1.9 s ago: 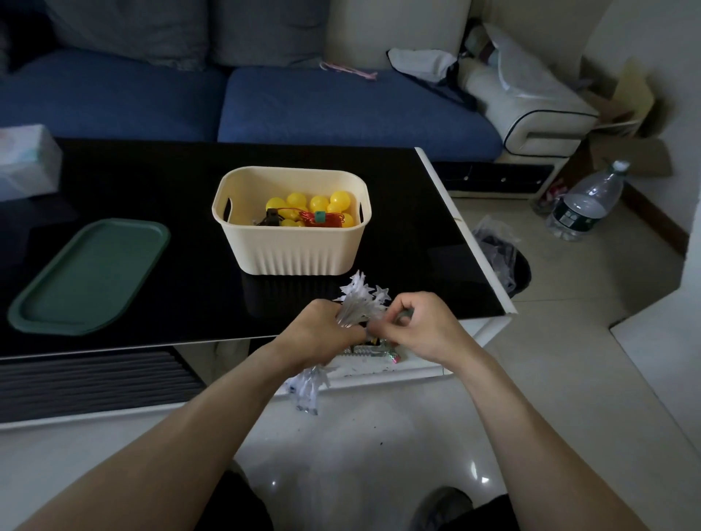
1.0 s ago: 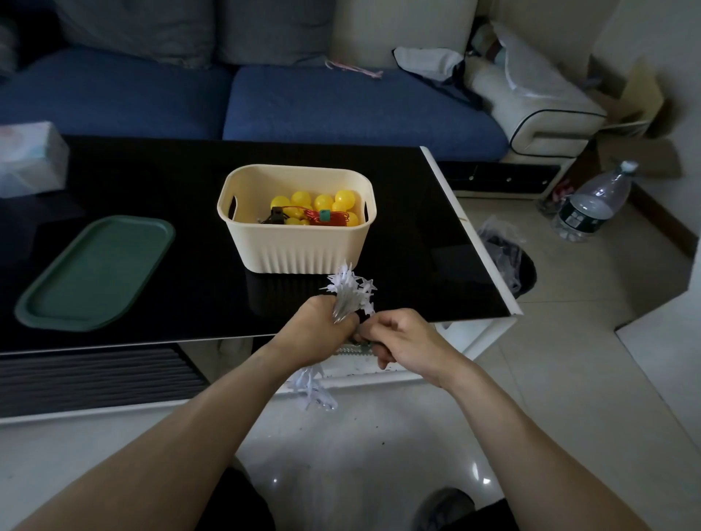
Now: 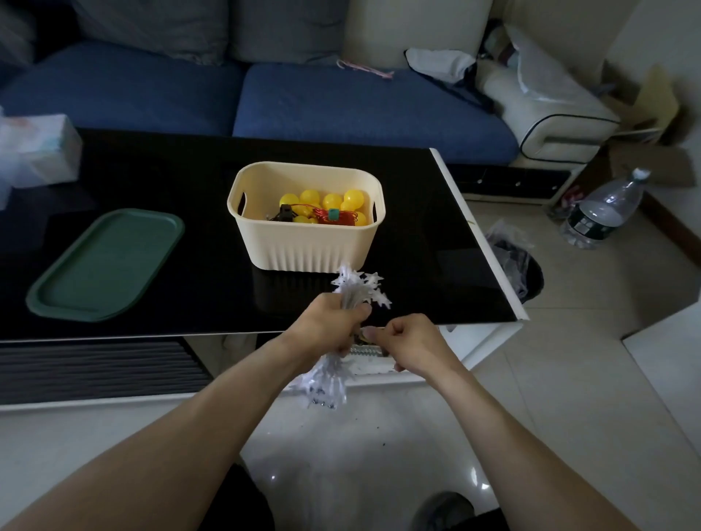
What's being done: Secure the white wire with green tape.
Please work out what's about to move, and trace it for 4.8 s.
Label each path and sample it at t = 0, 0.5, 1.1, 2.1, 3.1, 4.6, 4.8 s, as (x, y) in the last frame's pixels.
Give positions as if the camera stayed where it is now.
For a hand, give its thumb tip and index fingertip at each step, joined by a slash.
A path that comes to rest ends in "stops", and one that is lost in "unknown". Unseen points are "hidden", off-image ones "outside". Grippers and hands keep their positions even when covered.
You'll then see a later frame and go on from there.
white star string light bundle: (342, 332) (352, 344) (362, 332) (357, 335) (364, 338) (364, 321) (363, 320)
green tape strip: hidden hidden (394, 320) (386, 334) (390, 335) (390, 300) (387, 300)
left hand: (367, 308)/(359, 319) (365, 350)/(371, 334) (379, 323)/(380, 323) (378, 356)/(378, 337) (384, 344)/(392, 327) (368, 295)/(368, 321) (368, 296)/(371, 323)
right hand: (365, 327)/(391, 351) (371, 334)/(370, 349) (375, 324)/(383, 339) (372, 323)/(361, 325) (371, 320)/(366, 327) (382, 309)/(377, 306) (377, 304)/(374, 304)

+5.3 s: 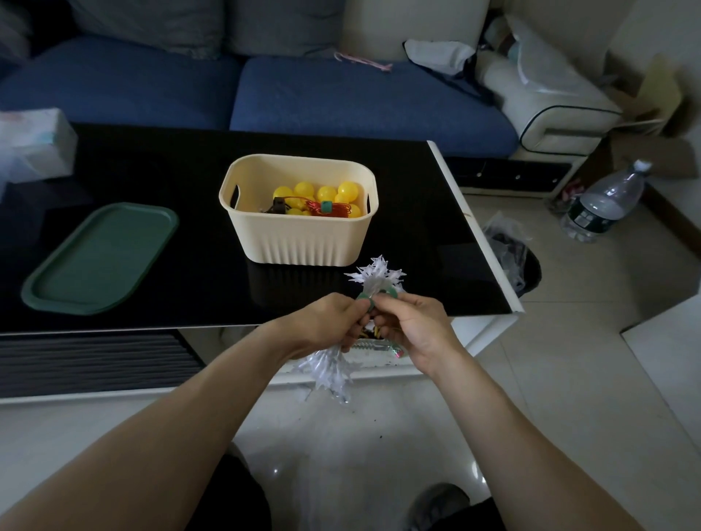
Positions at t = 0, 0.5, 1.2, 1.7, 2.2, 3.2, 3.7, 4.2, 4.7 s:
white star string light bundle: (356, 317) (357, 305) (351, 313) (334, 341) (330, 335) (353, 324) (375, 331) (375, 325) (357, 322)
green tape strip: (379, 294) (381, 287) (369, 302) (358, 307) (353, 305) (368, 303) (376, 312) (370, 310) (365, 314)
left hand: (369, 298)/(362, 326) (365, 289)/(357, 317) (355, 300)/(349, 320) (354, 326)/(354, 341) (347, 311)/(344, 327) (355, 319)/(341, 331) (367, 315)/(375, 302) (362, 306)/(368, 301) (356, 316)/(352, 333)
right hand: (371, 299)/(370, 304) (369, 299)/(370, 296) (367, 320)/(362, 312) (362, 317)/(366, 322) (359, 313)/(361, 314) (367, 297)/(370, 310) (378, 316)/(371, 311) (376, 304)/(377, 280) (371, 328)/(369, 297)

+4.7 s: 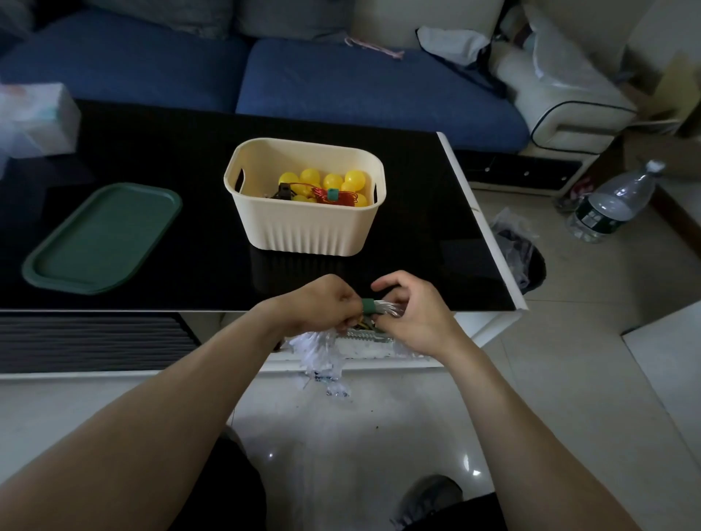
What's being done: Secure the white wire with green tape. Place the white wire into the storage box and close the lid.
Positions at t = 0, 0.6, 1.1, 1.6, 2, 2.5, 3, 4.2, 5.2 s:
white star string light bundle: (359, 313) (341, 323) (344, 327) (371, 329) (357, 319) (337, 334) (359, 257) (306, 114) (276, 175)
green tape strip: (368, 305) (368, 308) (372, 306) (378, 322) (367, 309) (356, 317) hidden (335, 112) hidden
left hand: (358, 307)/(354, 323) (357, 311)/(353, 321) (363, 315)/(362, 324) (370, 322)/(369, 324) (360, 304)/(358, 311) (348, 313)/(340, 329) (301, 247)/(320, 263) (252, 165)/(257, 161) (138, 256)/(135, 249)
right hand: (373, 319)/(372, 288) (366, 319)/(361, 298) (371, 295)/(367, 297) (374, 304)/(365, 303) (356, 318)/(361, 315) (345, 318)/(351, 331) (387, 247)/(392, 283) (325, 119)/(333, 118) (272, 205)/(286, 166)

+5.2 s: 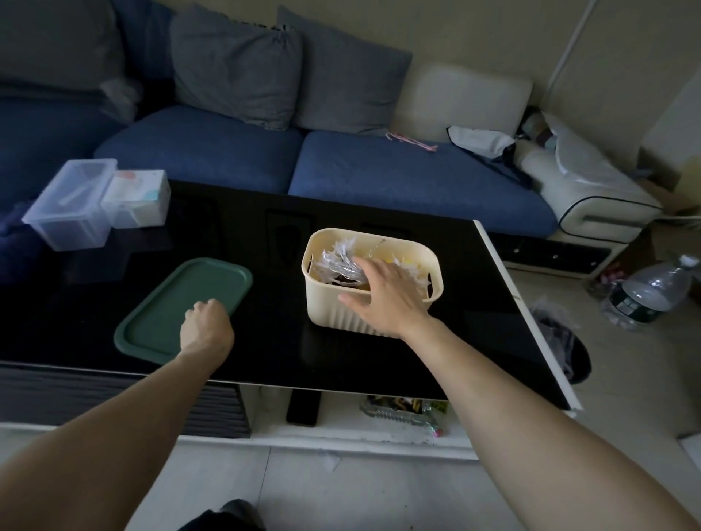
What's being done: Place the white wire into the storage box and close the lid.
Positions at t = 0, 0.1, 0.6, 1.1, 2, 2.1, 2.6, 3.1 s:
white star string light bundle: (350, 266) (351, 265) (357, 272) (374, 278) hidden hidden hidden hidden
cream storage box: (367, 286) (367, 286) (367, 286) (367, 286) (367, 286) (367, 286) (374, 289) (380, 269)
green plastic lid: (183, 309) (183, 307) (261, 248) (361, 198) (376, 262) (375, 262) (376, 252) (381, 236)
left hand: (213, 325)/(210, 318) (213, 322)/(209, 312) (214, 238)/(194, 228) (326, 215)/(329, 208) (331, 269)/(307, 245) (329, 265)/(310, 253) (361, 244)/(340, 217) (359, 217)/(341, 199)
right hand: (343, 291)/(355, 256) (344, 296)/(361, 247) (347, 295)/(368, 289) (428, 224)/(445, 212) (427, 282)/(439, 265) (431, 281)/(439, 268) (393, 252)/(426, 229) (395, 236)/(426, 220)

